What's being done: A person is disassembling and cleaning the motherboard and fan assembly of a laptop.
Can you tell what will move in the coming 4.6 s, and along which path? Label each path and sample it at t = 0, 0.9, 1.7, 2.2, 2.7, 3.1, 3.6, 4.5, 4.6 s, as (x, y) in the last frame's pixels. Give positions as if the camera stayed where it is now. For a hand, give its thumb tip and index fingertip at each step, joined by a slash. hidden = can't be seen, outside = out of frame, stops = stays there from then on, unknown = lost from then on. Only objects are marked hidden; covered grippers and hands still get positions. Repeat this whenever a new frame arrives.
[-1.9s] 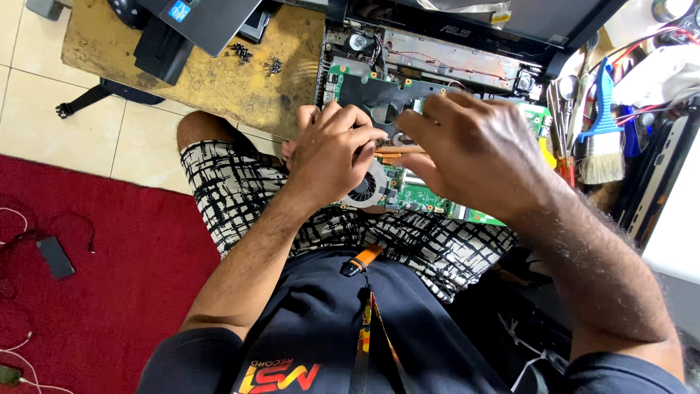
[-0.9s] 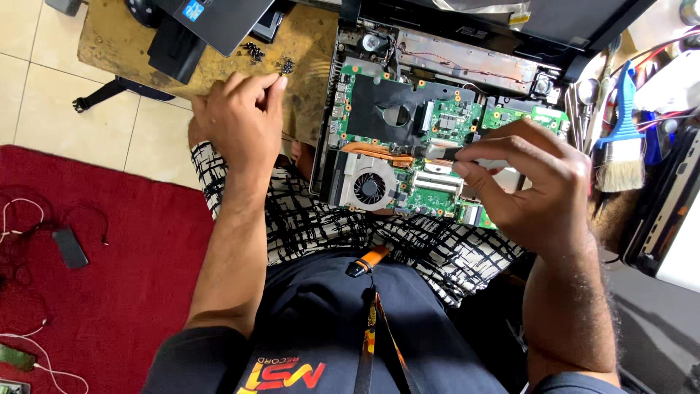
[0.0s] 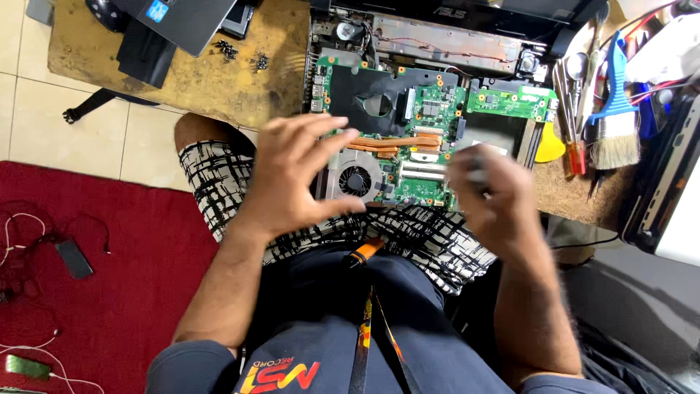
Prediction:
cooling fan with copper heatsink: (361, 173) (354, 169) (354, 167) (352, 164) outside stops
grey and black precision screwdriver: (476, 173) (451, 185) (527, 201) (589, 215) (573, 212) (548, 207) (489, 206) (460, 232) (450, 236)
left hand: (363, 208)/(356, 131) (370, 208)/(358, 141) (371, 203)/(354, 137) (370, 202)/(354, 134) (230, 20)/outside (288, 44)/(266, 17) (406, 231)/(408, 222) (385, 245)/(390, 236) (386, 245)/(389, 237)
right hand: (451, 172)/(451, 173) (425, 171)/(421, 167) (460, 219)/(479, 206) (501, 210)/(519, 195) (490, 213)/(501, 199) (456, 211)/(473, 197) (400, 220)/(421, 212) (433, 248)/(402, 229) (422, 250)/(399, 236)

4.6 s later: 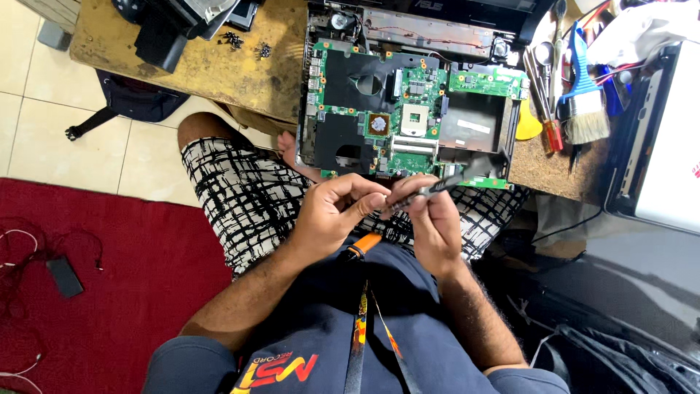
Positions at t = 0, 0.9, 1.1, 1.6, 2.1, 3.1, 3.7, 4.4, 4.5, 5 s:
grey and black precision screwdriver: (443, 184) (442, 185) (435, 175) (334, 91) (303, 42) (310, 45) (311, 51) (302, 54) stops
blue-handled paintbrush: (584, 90) (584, 90) (584, 90) (582, 73) (589, 64) (417, 68) (467, 68) (622, 65) (594, 73) (438, 157)
left hand: (384, 197)/(386, 192) (397, 205)/(394, 198) (400, 198)/(401, 203) (330, 132)/(339, 120) (309, 68)/(290, 79) (330, 79)/(308, 69) (327, 81)/(311, 69) (327, 73)/(311, 65) (326, 74)/(312, 67) (322, 75)/(306, 69)
right hand: (418, 198)/(396, 191) (400, 199)/(404, 185) (389, 206)/(400, 177) (569, 80)/(593, 71) (574, 54)/(591, 46) (408, 68)/(404, 65) (458, 68)/(457, 62) (619, 51)/(631, 53) (590, 57)/(595, 59) (428, 158)/(421, 152)

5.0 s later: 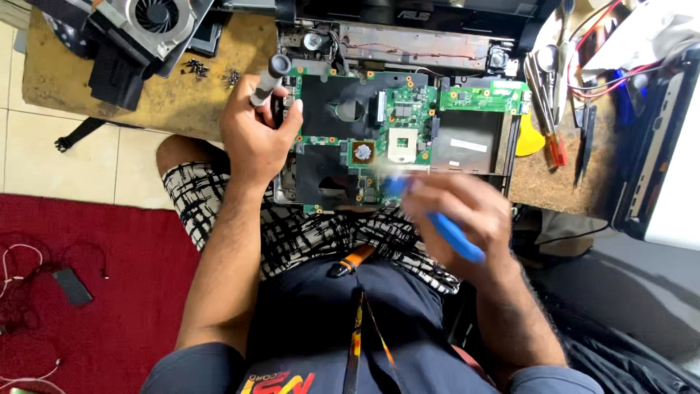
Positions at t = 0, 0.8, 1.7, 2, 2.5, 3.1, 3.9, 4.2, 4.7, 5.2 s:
grey and black precision screwdriver: (269, 81) (278, 80) (281, 78) (281, 79) (274, 82) (268, 83) (276, 84) (277, 85) (254, 81) (231, 97)
blue-handled paintbrush: (421, 206) (327, 221) (356, 157) (481, 85) (474, 187) (593, 184) (511, 63) (568, 57) (626, 77) (600, 93)
left hand: (297, 104)/(278, 100) (295, 101)/(280, 98) (306, 107)/(279, 102) (300, 100)/(281, 96) (300, 102)/(283, 95) (298, 101)/(281, 98) (298, 101)/(279, 97) (298, 101)/(280, 98) (288, 96)/(278, 101) (236, 137)/(262, 145)
right hand: (411, 206)/(402, 203) (327, 210)/(325, 203) (351, 155)/(348, 149) (473, 85)/(473, 75) (449, 200)/(453, 179) (563, 182)/(572, 177) (499, 72)/(498, 58) (565, 38)/(593, 28) (604, 73)/(628, 59) (580, 93)/(610, 66)

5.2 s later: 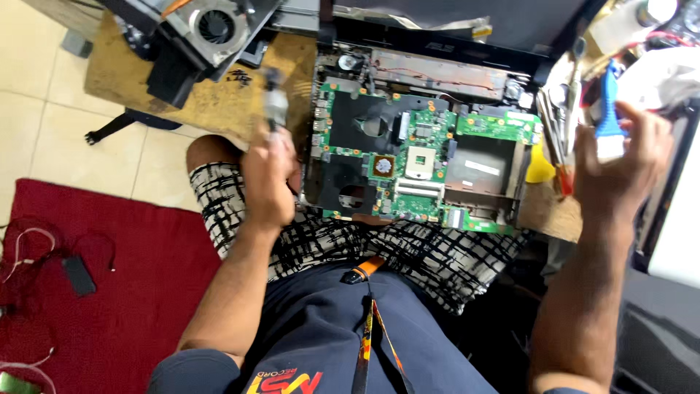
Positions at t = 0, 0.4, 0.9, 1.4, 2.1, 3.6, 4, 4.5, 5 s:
cooling fan with copper heatsink: (212, 27) (212, 27) (216, 24) outside (371, 192) (379, 174) stops
grey and black precision screwdriver: (275, 104) (429, 195) (489, 168) (487, 172) (488, 175) (483, 176) (465, 177) (426, 194) (415, 185)
left hand: (276, 139)/(295, 149) (393, 210)/(387, 199) (239, 52)/(191, 16) (204, 27)/(181, 4) (345, 162)/(355, 187) (379, 220)/(380, 154) (382, 212)/(377, 152) stops
right hand: (589, 130)/(618, 107) (413, 204)/(405, 193) (482, 185)/(473, 174) (481, 194)/(471, 183) (468, 192)/(475, 173) (454, 181)/(492, 165) (436, 181)/(480, 163) (414, 211)/(432, 205) (410, 197)/(437, 186)

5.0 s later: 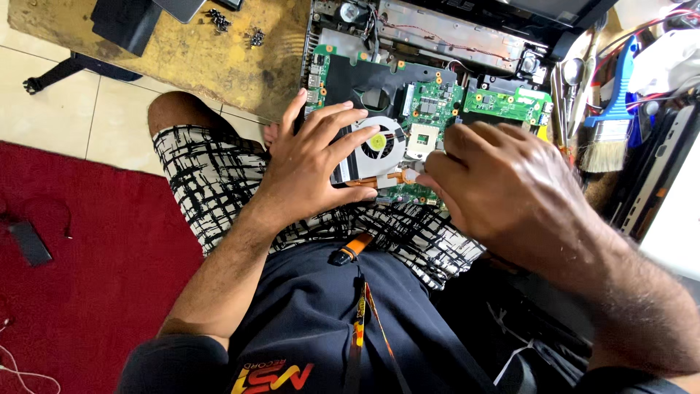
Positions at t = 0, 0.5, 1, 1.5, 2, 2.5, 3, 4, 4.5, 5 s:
grey and black precision screwdriver: (422, 167) (419, 168) (417, 168) (414, 169) (417, 166) (505, 163) (473, 123) (457, 121) (440, 112) (431, 100)
left hand: (379, 194)/(375, 126) (379, 195)/(376, 126) (381, 195)/(381, 128) (409, 170)/(399, 164) (406, 167)/(403, 165) (343, 121)/(346, 126) (232, 49)/(227, 42) (395, 171)/(388, 110) (397, 172)/(387, 111) (398, 177)/(387, 118)
right hand: (416, 181)/(447, 170) (453, 186)/(409, 163) (414, 198)/(439, 166) (439, 162)/(436, 172) (453, 176)/(426, 174) (508, 168)/(512, 171) (456, 121)/(469, 119) (438, 117)/(452, 120) (446, 117)/(446, 115) (424, 104)/(424, 77)

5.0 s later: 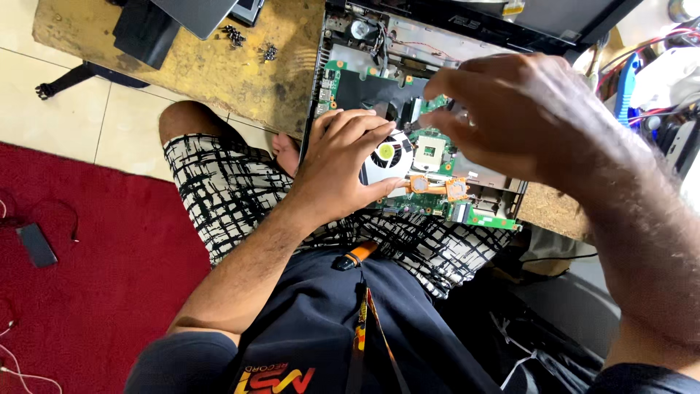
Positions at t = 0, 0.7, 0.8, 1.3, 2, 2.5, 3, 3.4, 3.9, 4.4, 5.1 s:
grey and black precision screwdriver: (437, 116) (434, 118) (437, 116) (439, 114) (452, 121) (479, 131) (470, 141) (476, 148) (479, 149) (477, 148) (431, 181)
left hand: (403, 188)/(393, 131) (401, 186)/(393, 130) (401, 186)/(395, 129) (401, 184)/(394, 127) (403, 184)/(396, 125) (384, 144)/(380, 132) (251, 62)/(243, 54) (244, 70)/(240, 57) (260, 57)/(263, 50) (255, 58)/(256, 56) (368, 196)/(360, 137)
right hand: (431, 121)/(431, 94) (440, 114)/(431, 105) (450, 128)/(441, 92) (429, 127)/(445, 102) (456, 121)/(453, 118) (459, 142)/(481, 129) (454, 148)/(477, 142) (461, 154)/(481, 147) (463, 157)/(483, 145) (460, 156)/(478, 143) (435, 187)/(447, 183)

